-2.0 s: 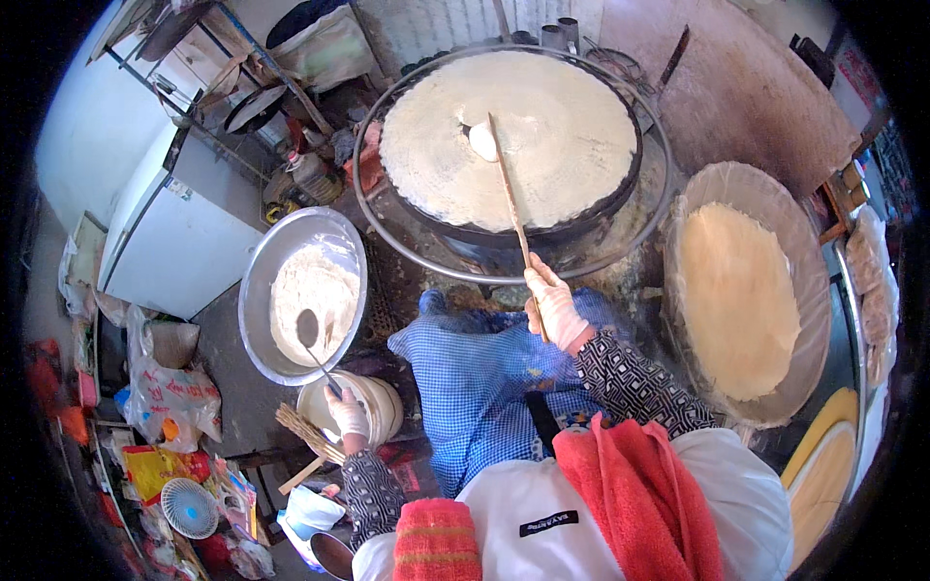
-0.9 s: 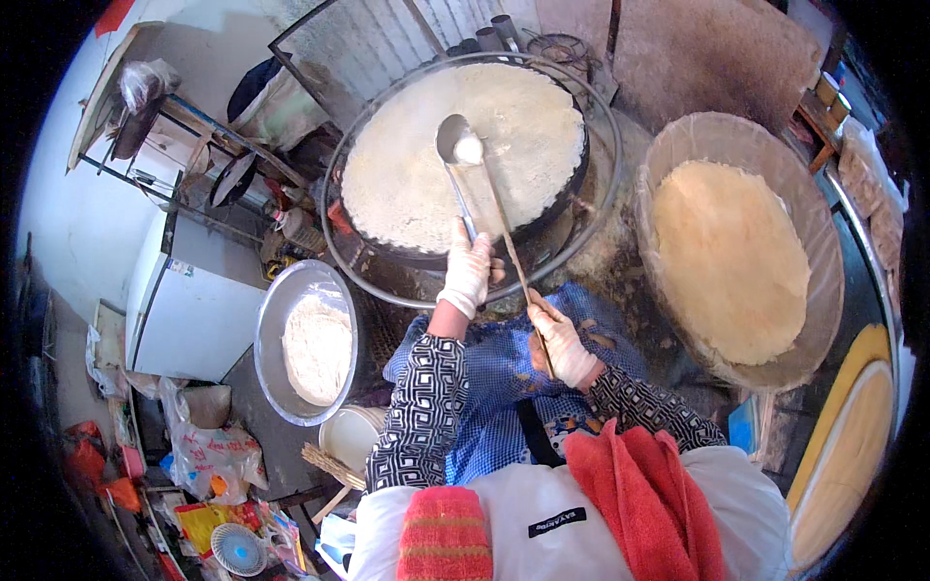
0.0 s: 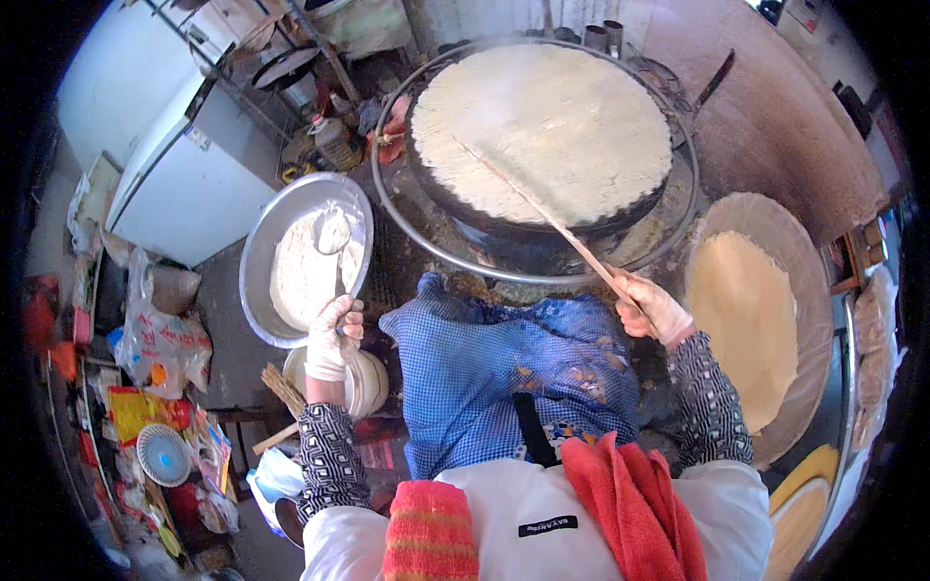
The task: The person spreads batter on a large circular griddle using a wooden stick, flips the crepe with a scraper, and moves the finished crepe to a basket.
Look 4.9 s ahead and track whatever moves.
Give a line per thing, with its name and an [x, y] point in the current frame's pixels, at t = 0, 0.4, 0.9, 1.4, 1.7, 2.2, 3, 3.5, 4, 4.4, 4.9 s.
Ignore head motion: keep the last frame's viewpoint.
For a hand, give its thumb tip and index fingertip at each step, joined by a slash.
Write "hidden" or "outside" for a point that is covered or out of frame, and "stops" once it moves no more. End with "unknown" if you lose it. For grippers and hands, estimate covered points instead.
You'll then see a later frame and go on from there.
metal ladle: [336, 261] [335, 296] stops
thin pale wooden spreader stick: [552, 219] [498, 193] [474, 180] [553, 179] [505, 170] [563, 172] [619, 150] [655, 111] [497, 203] [294, 399] [280, 456]
wide orange-brown wooden scraper stick: hidden hidden hidden [342, 422] [342, 422] [342, 422] [342, 422] [342, 422] [342, 422] [342, 422] [360, 456]
left hand: [344, 298]/[349, 298] [346, 312]/[342, 309] [381, 257]/[373, 217] [488, 277]/[483, 272] [502, 285]/[495, 269] [512, 287]/[507, 270] [491, 284]/[486, 270] [402, 229]/[406, 229] [481, 272]/[473, 272] [492, 439]/[485, 429] [427, 457]/[435, 445]
right hand: [623, 277]/[604, 266] [600, 245]/[594, 222] [518, 255]/[519, 233] [578, 270]/[584, 246] [547, 252]/[547, 233] [600, 238]/[599, 233] [654, 225]/[650, 201] [680, 171]/[685, 159] [567, 309]/[568, 272] [456, 369]/[459, 380] [367, 476]/[373, 474]

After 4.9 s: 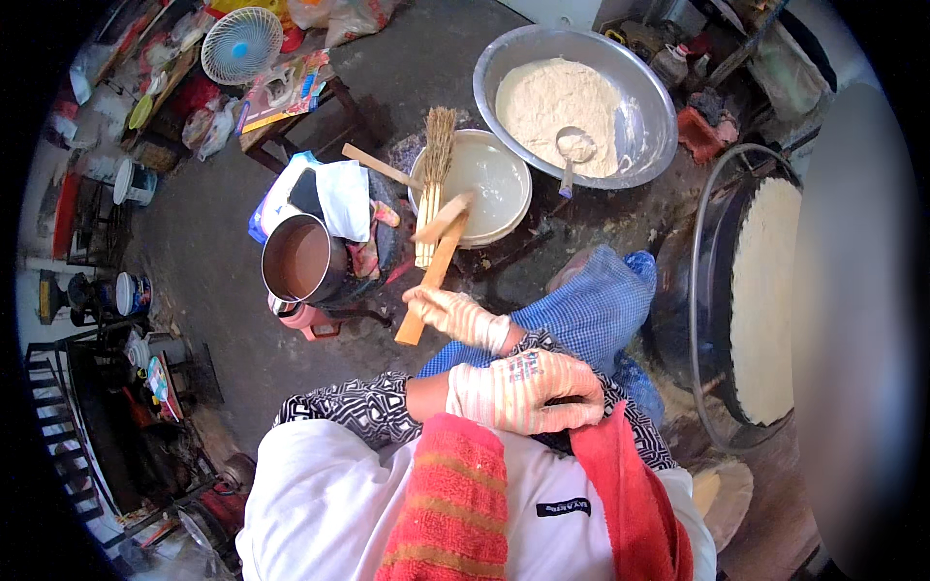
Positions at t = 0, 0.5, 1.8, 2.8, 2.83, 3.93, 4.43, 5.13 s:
wide orange-brown wooden scraper stick: [433, 279] [630, 310] [685, 328] [705, 297] [698, 288] [689, 295] [721, 313] [703, 449]
left hand: [588, 423]/[590, 414] [580, 464]/[583, 456] [687, 325]/[724, 286] [701, 266]/[737, 246] [693, 257]/[731, 236] [689, 280]/[723, 244] [654, 340]/[670, 318] [710, 439]/[747, 428]
right hand: [424, 306]/[420, 303] [681, 492]/[682, 474] [633, 413]/[648, 392] [667, 379]/[681, 362] [663, 375]/[679, 356] [646, 394]/[664, 376] [661, 402]/[672, 388] [616, 480]/[626, 476]

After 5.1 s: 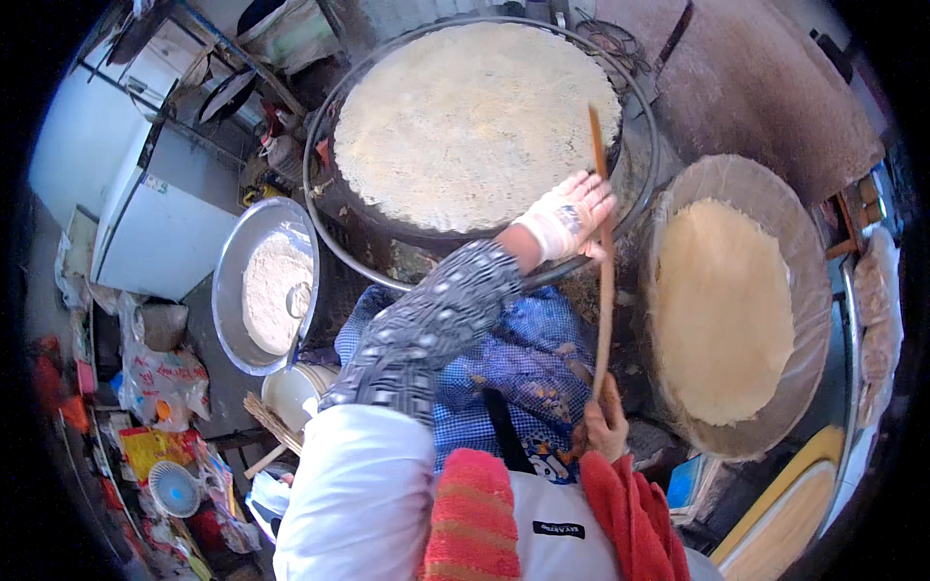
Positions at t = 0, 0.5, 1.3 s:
wide orange-brown wooden scraper stick: [607, 269] [485, 217] [589, 281]
left hand: [594, 258]/[603, 194] [467, 197]/[458, 150] [586, 288]/[579, 217]
right hand: [584, 400]/[602, 374] [526, 315]/[522, 291] [606, 423]/[616, 396]

